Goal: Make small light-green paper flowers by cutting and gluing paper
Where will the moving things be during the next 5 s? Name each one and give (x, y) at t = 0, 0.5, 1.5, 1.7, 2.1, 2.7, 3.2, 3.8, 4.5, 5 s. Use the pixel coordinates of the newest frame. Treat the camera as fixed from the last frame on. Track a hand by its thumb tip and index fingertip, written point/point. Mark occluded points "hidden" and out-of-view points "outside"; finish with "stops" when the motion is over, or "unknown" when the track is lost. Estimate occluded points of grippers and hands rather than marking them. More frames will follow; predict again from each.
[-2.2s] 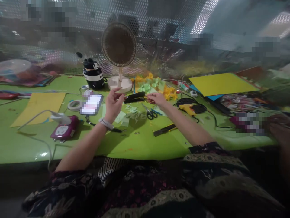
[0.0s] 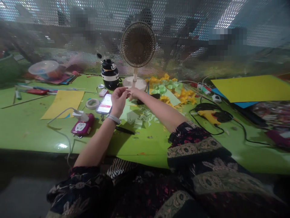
light-green paper piece with rounded edge: hidden hidden (137, 103) (147, 107) (154, 110) (155, 112) (155, 112) (155, 112) (156, 110) (157, 110)
left hand: (127, 91)/(127, 89) (127, 92)/(126, 91) (136, 96)/(137, 99) (147, 106)/(146, 107) (153, 106)/(155, 109) (159, 115)/(157, 112) (160, 115)/(158, 112) (160, 115)/(157, 113) (159, 113)/(155, 115) (160, 113)/(153, 117)
right hand: (130, 100)/(127, 98) (130, 99)/(130, 97) (144, 105)/(142, 107) (153, 112)/(150, 111) (159, 111)/(161, 116) (160, 112)/(163, 117) (162, 111)/(164, 115) (160, 111)/(162, 113) (157, 112)/(163, 117) (158, 113)/(161, 117)

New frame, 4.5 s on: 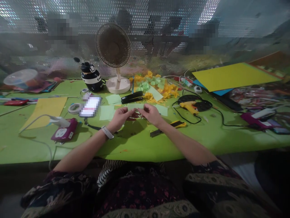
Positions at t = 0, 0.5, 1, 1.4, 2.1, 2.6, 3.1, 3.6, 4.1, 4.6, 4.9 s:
light-green paper piece with rounded edge: (135, 107) (135, 106) (134, 107) (133, 107) (134, 104) (134, 110) (135, 108) (137, 109) (137, 110) (139, 112) (137, 113)
left hand: (137, 109)/(136, 112) (137, 109)/(134, 114) (136, 107)/(133, 112) (137, 111)/(135, 113) (132, 105)/(129, 107) (135, 109)/(129, 112) (138, 112)/(137, 113) (137, 112)/(139, 114) (137, 112)/(139, 113) (138, 113)/(138, 117) (140, 117)/(137, 120)
right hand: (136, 109)/(143, 113) (135, 110)/(142, 113) (136, 109)/(142, 112) (135, 111)/(140, 113) (135, 110)/(138, 113) (139, 115)/(134, 110) (136, 111)/(138, 112) (136, 109)/(140, 110) (136, 110)/(139, 110) (138, 106)/(144, 112) (138, 110)/(143, 114)

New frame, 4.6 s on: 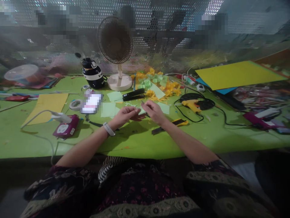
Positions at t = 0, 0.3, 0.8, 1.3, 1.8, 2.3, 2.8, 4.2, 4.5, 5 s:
light-green paper piece with rounded edge: (141, 110) (139, 110) (137, 110) (139, 110) (134, 103) (133, 102) (133, 104) (137, 106) (137, 106) (132, 101)
black-handled scissors: hidden hidden hidden hidden (149, 110) (149, 109) (150, 107) (145, 104) (146, 104) (143, 109)
left hand: (141, 110)/(140, 114) (142, 114)/(139, 117) (142, 115)/(140, 118) (139, 107)/(137, 114) (136, 103)/(131, 108) (136, 104)/(132, 106) (134, 101)/(132, 106) (137, 105)/(136, 110) (138, 107)/(136, 109) (134, 102)/(129, 105)
right hand: (141, 103)/(146, 110) (140, 107)/(145, 111) (137, 109)/(145, 115) (138, 111)/(141, 116) (149, 103)/(150, 107) (151, 115)/(156, 115) (154, 115)/(155, 113) (138, 108)/(145, 96) (140, 106)/(146, 96) (137, 114)/(140, 112)

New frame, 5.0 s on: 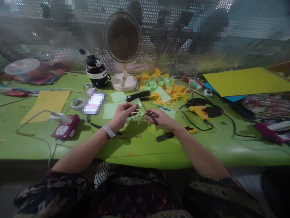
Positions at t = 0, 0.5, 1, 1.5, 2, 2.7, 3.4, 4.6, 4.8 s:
left hand: (140, 106)/(133, 108) (141, 107)/(135, 109) (138, 105)/(136, 108) (138, 105)/(136, 108) (137, 104)/(135, 107) (138, 104)/(136, 107) (137, 104)/(135, 106) (133, 102)/(135, 104) (133, 102)/(136, 103)
right hand: (142, 119)/(144, 116) (143, 120)/(144, 117) (143, 121)/(145, 117) (142, 121)/(144, 119) (142, 121)/(144, 119) (141, 120)/(144, 120) (142, 121)/(144, 121) (148, 116)/(151, 111) (151, 114)/(152, 111)

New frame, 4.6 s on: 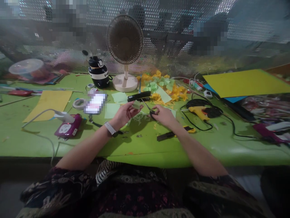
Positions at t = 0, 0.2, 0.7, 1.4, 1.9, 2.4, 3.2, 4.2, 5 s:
light-green paper piece with rounded edge: (136, 105) (137, 105) (140, 107) (145, 113) (143, 110) (140, 120) (140, 126) stops
small light-green paper square: hidden hidden hidden hidden hidden hidden (120, 99) (121, 100) (144, 111)
left hand: (134, 102)/(136, 104) (134, 102)/(138, 103) (135, 102)/(138, 103) (145, 117)/(145, 108) (140, 111)/(141, 105) (128, 103)/(128, 100) (120, 104)/(117, 99) (124, 102)/(125, 100) (146, 117)/(147, 113)
right hand: (149, 116)/(151, 111) (152, 114)/(153, 111) (151, 116)/(151, 111) (146, 116)/(149, 119) (146, 112)/(150, 114) (143, 120)/(146, 122) (171, 98)/(170, 99) (174, 111)/(172, 112) (147, 114)/(144, 115)

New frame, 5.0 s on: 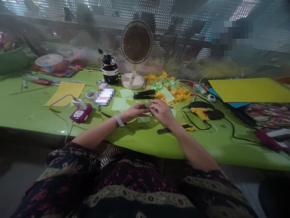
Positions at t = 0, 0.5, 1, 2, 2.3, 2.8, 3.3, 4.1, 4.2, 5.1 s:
left hand: (150, 111)/(151, 108) (149, 106)/(149, 109) (149, 105)/(149, 108) (149, 104)/(148, 107) (149, 104)/(150, 106) (150, 106)/(146, 109) (149, 111)/(148, 112) (148, 105)/(144, 101) (147, 100)/(143, 102) (146, 96)/(141, 103)
right hand: (150, 109)/(148, 110) (149, 108)/(150, 109) (149, 106)/(152, 109) (154, 102)/(157, 106) (150, 104)/(154, 110) (149, 105)/(153, 112) (148, 107)/(152, 113) (149, 106)/(153, 112) stops

